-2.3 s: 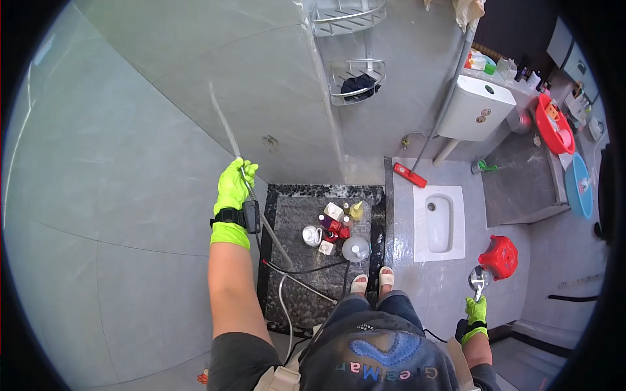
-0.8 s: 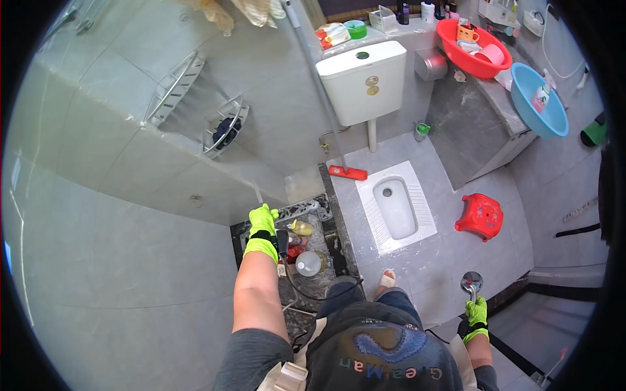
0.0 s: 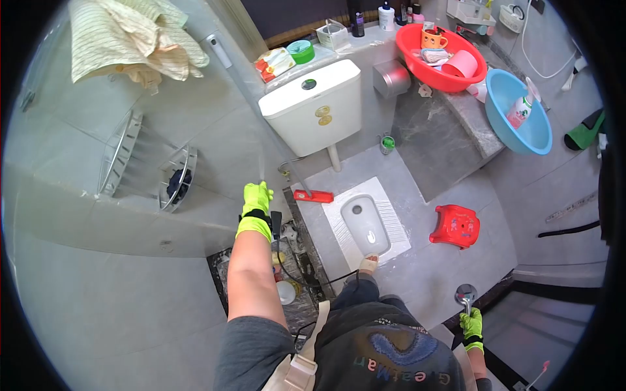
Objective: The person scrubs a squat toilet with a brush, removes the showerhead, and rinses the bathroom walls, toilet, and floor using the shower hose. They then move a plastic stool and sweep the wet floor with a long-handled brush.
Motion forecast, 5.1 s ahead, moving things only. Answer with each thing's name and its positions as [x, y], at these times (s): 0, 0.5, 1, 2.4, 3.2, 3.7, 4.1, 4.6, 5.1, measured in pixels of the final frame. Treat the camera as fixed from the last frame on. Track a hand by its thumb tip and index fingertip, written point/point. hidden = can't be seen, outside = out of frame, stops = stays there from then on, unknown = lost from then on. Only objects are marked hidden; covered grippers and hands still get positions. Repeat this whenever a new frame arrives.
chrome handheld showerhead: [467, 296] [474, 268] [493, 243] [490, 238] [490, 242] [488, 243] [488, 249] [501, 253] [504, 252]
flexible metal shower hose: hidden hidden hidden outside [305, 387] [302, 388] [316, 383] outside [341, 390]
left hand: [264, 181]/[262, 185] [293, 186]/[289, 191] [293, 158]/[294, 164] [386, 185]/[384, 190] [408, 193]/[406, 197] [412, 201]/[411, 203] [416, 217]/[414, 221] [436, 225]/[433, 226] [427, 239]/[424, 244]
right hand: [462, 314]/[466, 311] [474, 287]/[478, 283] [495, 261]/[498, 256] [497, 256]/[499, 248] [498, 259]/[500, 252] [496, 260]/[499, 253] [497, 264]/[498, 258] [508, 268]/[508, 262] [511, 266]/[511, 262]

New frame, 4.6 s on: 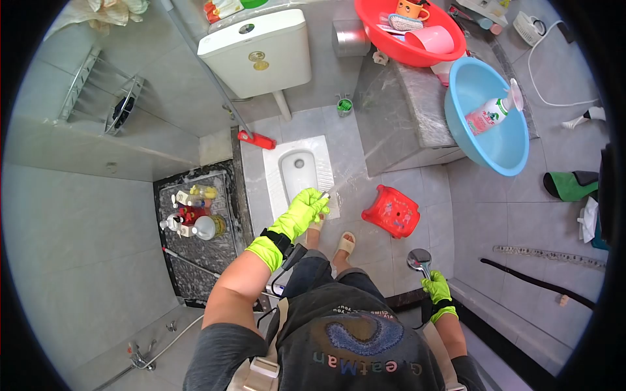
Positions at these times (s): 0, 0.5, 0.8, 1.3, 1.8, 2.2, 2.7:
chrome handheld showerhead: [420, 261] [424, 261] [422, 261] [419, 258] [412, 240] [401, 228] [359, 173]
flexible metal shower hose: [182, 332] [192, 331] [197, 328] [195, 331] [187, 322] [179, 328] [131, 334]
left hand: [327, 199]/[325, 200] [324, 212]/[321, 216] [320, 221]/[314, 225] [288, 208]/[283, 212] [247, 193]/[245, 196] [193, 216]/[196, 218] [89, 199]/[94, 201]
right hand: [423, 281]/[425, 275] [426, 280]/[429, 276] [426, 280]/[429, 276] [423, 277]/[426, 272] [420, 258]/[423, 254] [412, 243]/[414, 239] [374, 185]/[377, 178]

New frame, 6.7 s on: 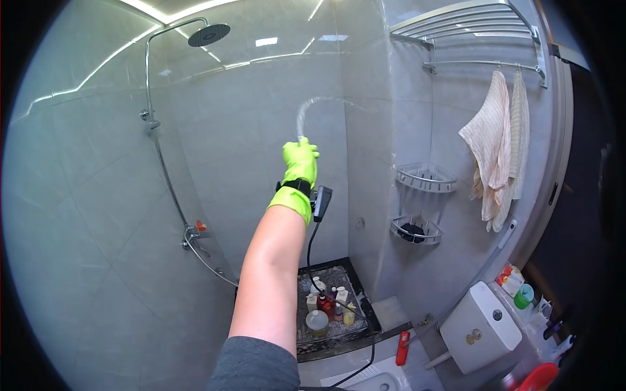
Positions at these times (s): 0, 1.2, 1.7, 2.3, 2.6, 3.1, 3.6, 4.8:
flexible metal shower hose: hidden [259, 336] [260, 349] [248, 316] [246, 312] [252, 302] [259, 290] [229, 280]

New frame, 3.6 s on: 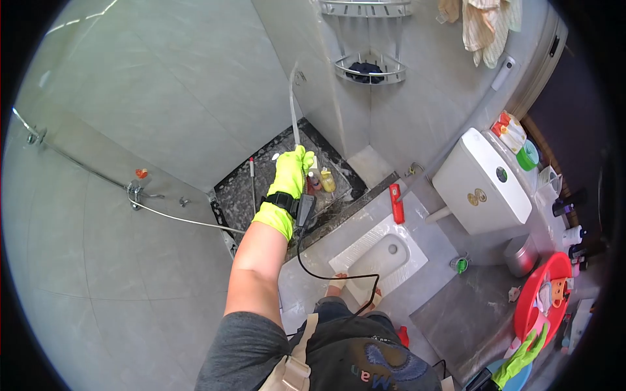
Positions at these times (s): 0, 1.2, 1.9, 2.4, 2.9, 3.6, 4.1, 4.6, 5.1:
flexible metal shower hose: [201, 224] [176, 223] [179, 205] [147, 153] [111, 128] [39, 222] [48, 209] [89, 150] [105, 166]
left hand: [303, 149]/[308, 154] [230, 177]/[236, 175] [232, 314]/[234, 313] [271, 318]/[269, 321] [261, 332]/[262, 333] [312, 370]/[315, 368] [356, 330]/[359, 328] [345, 297]/[347, 297] [377, 263]/[381, 261]
right hand: [535, 333]/[545, 324] [232, 180]/[231, 178] [144, 169]/[141, 172] [97, 122]/[92, 124] [48, 73]/[46, 71] unknown

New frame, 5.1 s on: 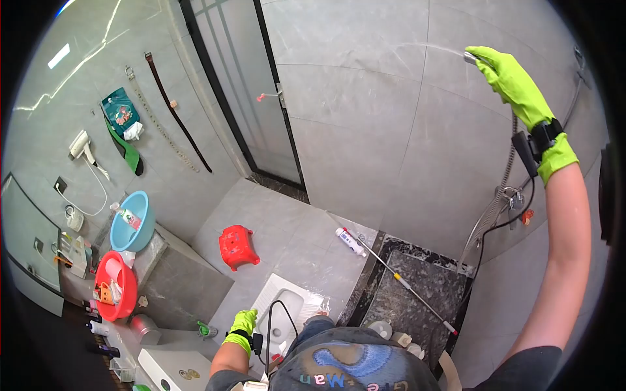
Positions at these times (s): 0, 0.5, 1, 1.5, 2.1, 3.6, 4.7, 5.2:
flexible metal shower hose: [501, 188] [482, 180] [447, 257] [545, 184] [533, 216] [543, 290] [567, 267] [558, 266]
left hand: [257, 312]/[256, 315] [236, 314]/[234, 314] [278, 247]/[275, 247] [309, 222]/[307, 222] [345, 222]/[344, 221] [372, 234]/[370, 233] [408, 255]/[402, 252] [371, 253]/[367, 251]
right hand: [481, 68]/[471, 56] [541, 98]/[539, 88] [514, 185]/[511, 171] unknown

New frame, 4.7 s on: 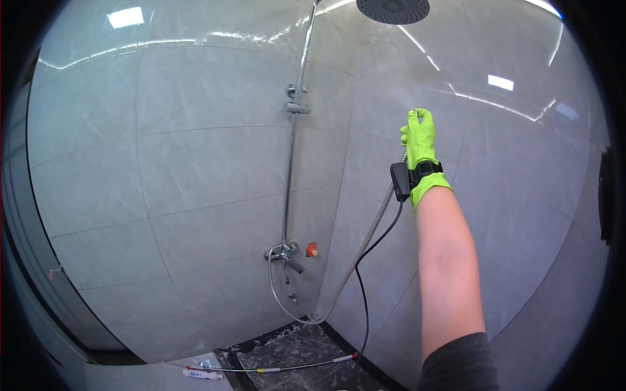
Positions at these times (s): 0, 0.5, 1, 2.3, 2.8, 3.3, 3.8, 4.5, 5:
flexible metal shower hose: [355, 264] [339, 277] [341, 335] [293, 337] [286, 358] [220, 358] [168, 326] [104, 347] [90, 345]
left hand: [223, 363]/[221, 363] [200, 379]/[200, 379] outside unknown
right hand: [411, 113]/[412, 114] [403, 110]/[403, 119] [454, 221]/[456, 223] [318, 271]/[319, 272] [266, 304]/[269, 299] [160, 330]/[162, 325] [89, 350]/[90, 349] [49, 313]/[50, 313] [50, 330]/[51, 331]

